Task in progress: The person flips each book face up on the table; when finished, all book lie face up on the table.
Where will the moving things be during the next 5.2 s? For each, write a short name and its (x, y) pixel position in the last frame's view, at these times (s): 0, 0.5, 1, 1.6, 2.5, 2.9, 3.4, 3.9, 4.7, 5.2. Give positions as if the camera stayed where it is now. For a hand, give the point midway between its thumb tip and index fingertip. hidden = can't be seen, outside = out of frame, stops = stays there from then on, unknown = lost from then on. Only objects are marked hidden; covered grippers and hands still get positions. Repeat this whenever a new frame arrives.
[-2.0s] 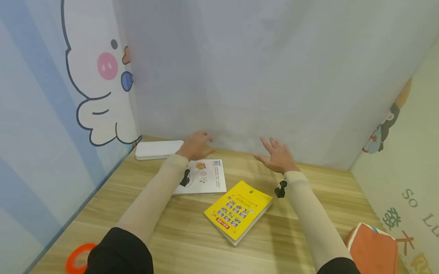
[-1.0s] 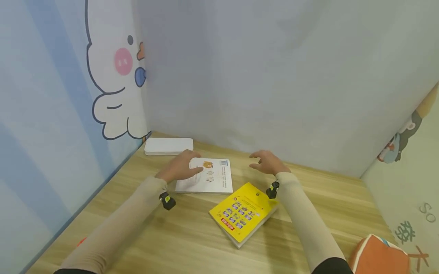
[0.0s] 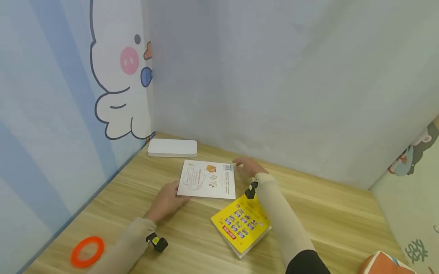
left hand: (186, 190) (185, 192) (186, 192) (186, 191) (181, 189) (178, 185) (177, 183) (177, 180) (181, 173) (184, 168)
right hand: (230, 164) (231, 163) (229, 163) (228, 162) (231, 164) (232, 169) (234, 175) (235, 178) (234, 185) (230, 195)

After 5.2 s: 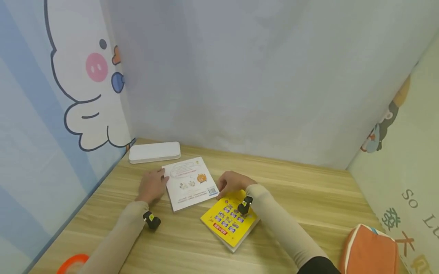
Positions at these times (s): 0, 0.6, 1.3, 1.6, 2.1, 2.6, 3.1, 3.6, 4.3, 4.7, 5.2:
left hand: (168, 171) (175, 190) (168, 190) (162, 195) (162, 198) (165, 202) (163, 200) (160, 201) stops
right hand: (217, 192) (212, 197) (206, 208) (210, 184) (209, 166) (208, 164) (209, 165) stops

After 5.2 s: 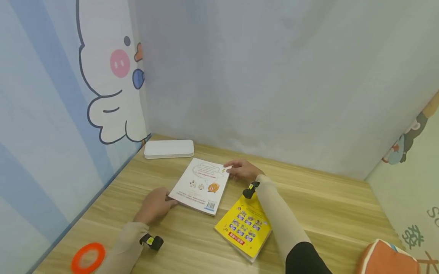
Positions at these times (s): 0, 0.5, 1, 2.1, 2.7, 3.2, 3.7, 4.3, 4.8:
left hand: (174, 198) (174, 189) (176, 187) (173, 189) (176, 188) stops

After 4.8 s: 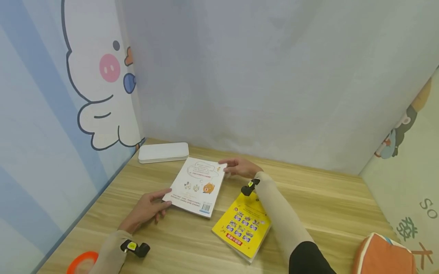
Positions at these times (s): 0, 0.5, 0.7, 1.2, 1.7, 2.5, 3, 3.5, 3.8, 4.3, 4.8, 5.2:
white picture book with orange cat cover: (196, 186) (197, 187) (197, 188) (199, 187) (200, 185) (202, 181) (201, 178) (200, 174) (199, 175) (199, 175) (199, 177) (199, 179)
left hand: (172, 193) (172, 194) (173, 195) (174, 196) (177, 196) (183, 201) (184, 199) (187, 201) (190, 204) (191, 207) (195, 213) (197, 212)
right hand: (218, 165) (220, 165) (219, 165) (219, 162) (220, 158) (216, 149) (215, 145) (215, 142) (214, 142) (213, 141) (209, 143) (207, 145)

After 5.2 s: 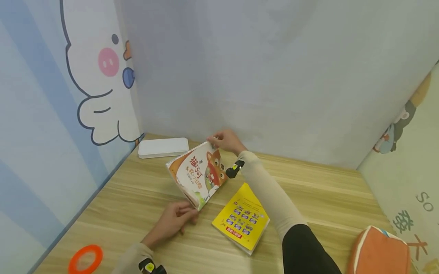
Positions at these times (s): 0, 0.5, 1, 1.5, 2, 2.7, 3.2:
white picture book with orange cat cover: (199, 174) (198, 177) (196, 177) (193, 180) (192, 180) (193, 185) (193, 185)
right hand: (207, 141) (200, 144) (195, 145) (190, 150) (186, 150) (186, 146) (203, 147)

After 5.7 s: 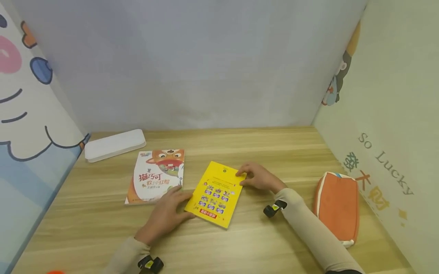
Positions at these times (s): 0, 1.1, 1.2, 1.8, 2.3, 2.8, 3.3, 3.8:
right hand: (234, 177) (240, 175) (240, 175) (240, 175) (241, 174) (243, 172) (242, 175) (242, 176)

